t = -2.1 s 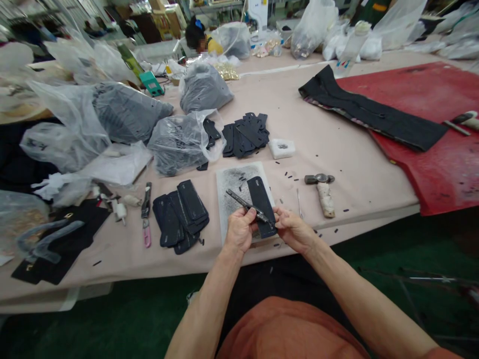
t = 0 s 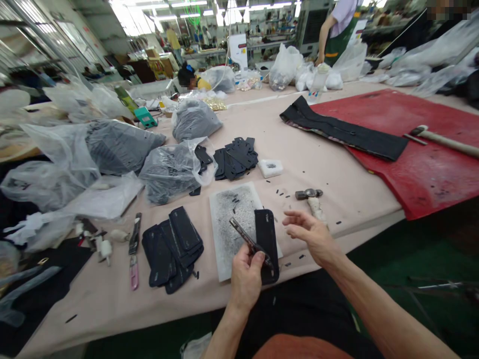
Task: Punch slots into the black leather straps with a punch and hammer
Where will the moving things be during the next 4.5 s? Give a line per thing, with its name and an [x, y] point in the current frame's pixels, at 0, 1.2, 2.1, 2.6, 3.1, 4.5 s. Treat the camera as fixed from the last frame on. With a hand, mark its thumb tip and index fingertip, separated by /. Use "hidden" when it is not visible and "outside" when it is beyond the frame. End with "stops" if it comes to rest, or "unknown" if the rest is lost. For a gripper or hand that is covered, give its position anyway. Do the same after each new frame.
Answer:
metal slot punch: [249, 241] [241, 233] [227, 235] [233, 227] [231, 216] [206, 230]
black leather strap: [266, 244] [263, 259] [251, 257] [255, 250] [253, 234] [244, 170]
left hand: [264, 251]/[265, 249] [259, 239]/[257, 234] [243, 235]/[240, 235] [248, 228]/[246, 226] [246, 213]/[243, 213] [221, 227]/[221, 228]
right hand: [290, 229]/[287, 217] [267, 237]/[265, 226] [305, 244]/[305, 250] [367, 281]/[368, 289] [363, 278]/[356, 273] [251, 176]/[253, 180]

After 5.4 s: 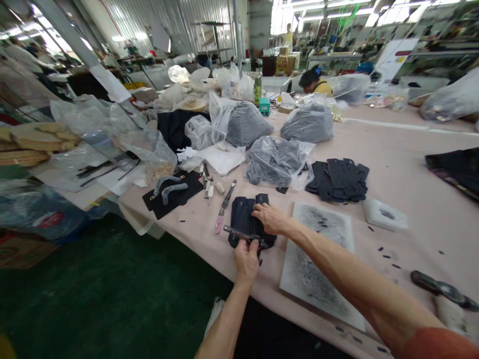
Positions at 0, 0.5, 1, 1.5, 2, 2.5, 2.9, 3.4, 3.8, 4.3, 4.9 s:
metal slot punch: [263, 235] [245, 237] [271, 234] [302, 230] [345, 237] [347, 237] [348, 240] [353, 242] [358, 245] stops
ball-peen hammer with wrapped handle: [448, 306] [448, 306] [448, 306] [448, 306] [448, 306] [448, 306] [448, 306] [448, 306] [456, 308] outside outside
black leather strap: [262, 217] [266, 221] [338, 217] [348, 285] [350, 286] stops
right hand: [264, 224]/[253, 217] [267, 215]/[265, 215] [337, 212]/[339, 204] [353, 273]/[354, 259] [352, 273]/[358, 259] [352, 272]/[358, 258] [352, 271]/[358, 258] [354, 272]/[358, 258] [442, 314]/[461, 311] outside unknown

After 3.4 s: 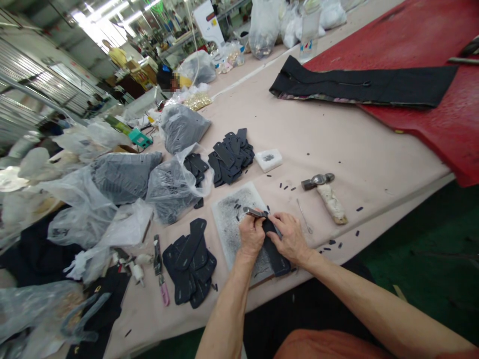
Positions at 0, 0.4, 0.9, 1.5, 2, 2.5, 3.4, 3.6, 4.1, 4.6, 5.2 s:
metal slot punch: [254, 212] [259, 211] [262, 209] [260, 208] [261, 209] [258, 208] [243, 225] [244, 230] [243, 217] [236, 217] [241, 220]
ball-peen hammer with wrapped handle: [326, 194] [326, 194] [318, 188] [292, 123] [252, 209] [329, 189] [336, 193] stops
black leather strap: [275, 247] [274, 248] [274, 248] [274, 248] [274, 248] [274, 248] [271, 243] [272, 244] [264, 229] [250, 210] [251, 209]
left hand: [260, 217]/[264, 214] [262, 218]/[265, 216] [261, 220]/[264, 219] [261, 219]/[264, 220] [261, 219]/[263, 219] [261, 218]/[264, 218] [256, 231]/[258, 227] [256, 234]/[259, 231] [255, 223]/[256, 220] [249, 221]/[252, 218] [253, 223]/[256, 219]
right hand: [270, 233]/[267, 218] [322, 207]/[328, 194] [319, 203]/[318, 183] [282, 216]/[258, 158] [284, 224]/[252, 185] [331, 200]/[330, 186] [273, 237]/[275, 224] [280, 243]/[280, 232] [278, 251]/[275, 231] [268, 229]/[263, 220] [268, 228]/[264, 218]

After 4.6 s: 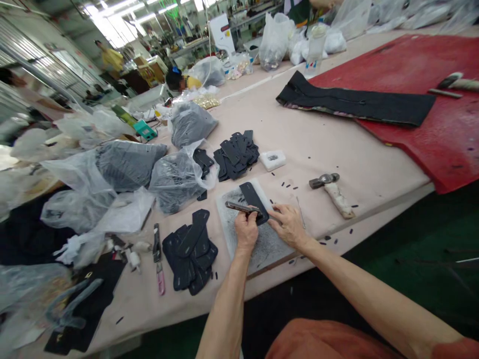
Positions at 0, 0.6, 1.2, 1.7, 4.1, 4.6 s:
metal slot punch: [242, 207] [246, 210] [251, 209] [256, 209] [258, 216] [231, 208]
ball-peen hammer with wrapped handle: [334, 192] [334, 192] [334, 192] [333, 191] [329, 183] [329, 183]
left hand: [254, 212]/[257, 209] [258, 213]/[260, 210] [258, 213]/[261, 210] [260, 214]/[263, 211] [259, 219]/[262, 213] [242, 210]/[243, 210]
right hand: [271, 220]/[267, 212] [271, 219]/[268, 210] [273, 220]/[268, 211] [329, 201]/[335, 190] [273, 211]/[270, 204] [264, 219]/[261, 214]

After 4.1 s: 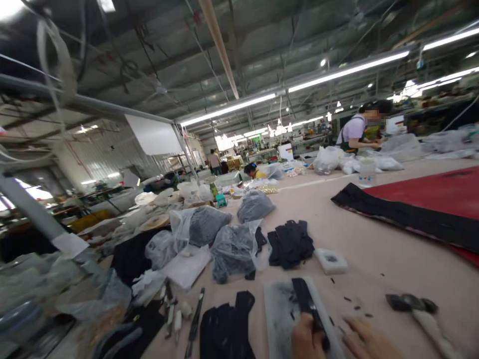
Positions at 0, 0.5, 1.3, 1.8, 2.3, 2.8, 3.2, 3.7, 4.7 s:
metal slot punch: [318, 327] [285, 297] [288, 308] [289, 319] [277, 317] [289, 323] [304, 340] [297, 316] [282, 309]
black leather strap: [308, 307] [308, 307] [312, 314] [308, 317] [295, 309] [319, 335] outside outside outside
left hand: [318, 331]/[323, 324] [299, 306]/[298, 308] [301, 311]/[301, 317] [300, 317]/[299, 322] [291, 313]/[289, 321] [307, 333]/[306, 333] [325, 357]/[326, 354] [318, 334]/[316, 325] [298, 314]/[295, 317]
right hand: [339, 329]/[333, 315] [326, 337]/[321, 327] [327, 350]/[319, 314] [333, 358]/[322, 350] outside outside [344, 325]/[338, 293] [329, 337]/[327, 323] unknown

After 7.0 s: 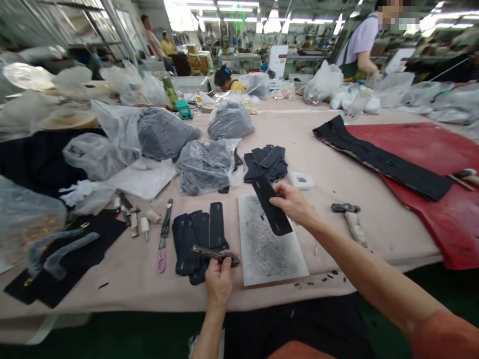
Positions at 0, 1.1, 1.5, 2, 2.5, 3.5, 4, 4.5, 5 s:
metal slot punch: [215, 254] [267, 214] [246, 219] [258, 221] [268, 207] [279, 211] [279, 213] [288, 214] [290, 214]
black leather strap: [272, 204] [297, 246] [301, 222] [291, 232] [289, 239] [289, 240] [289, 240] [290, 241] [295, 249]
left hand: [230, 256]/[230, 253] [279, 221]/[278, 217] [263, 220]/[260, 218] [271, 225]/[269, 225] [279, 214]/[279, 213] [288, 218]/[290, 215] [289, 219]/[291, 215] [290, 220]/[293, 219] [289, 221]/[292, 221]
right hand: [270, 202]/[272, 199] [299, 236]/[298, 237] [296, 224]/[291, 226] [291, 228]/[296, 215] [289, 246]/[293, 225] [287, 246]/[294, 225] [286, 246]/[294, 225] [288, 247]/[294, 225] [345, 233]/[353, 223]

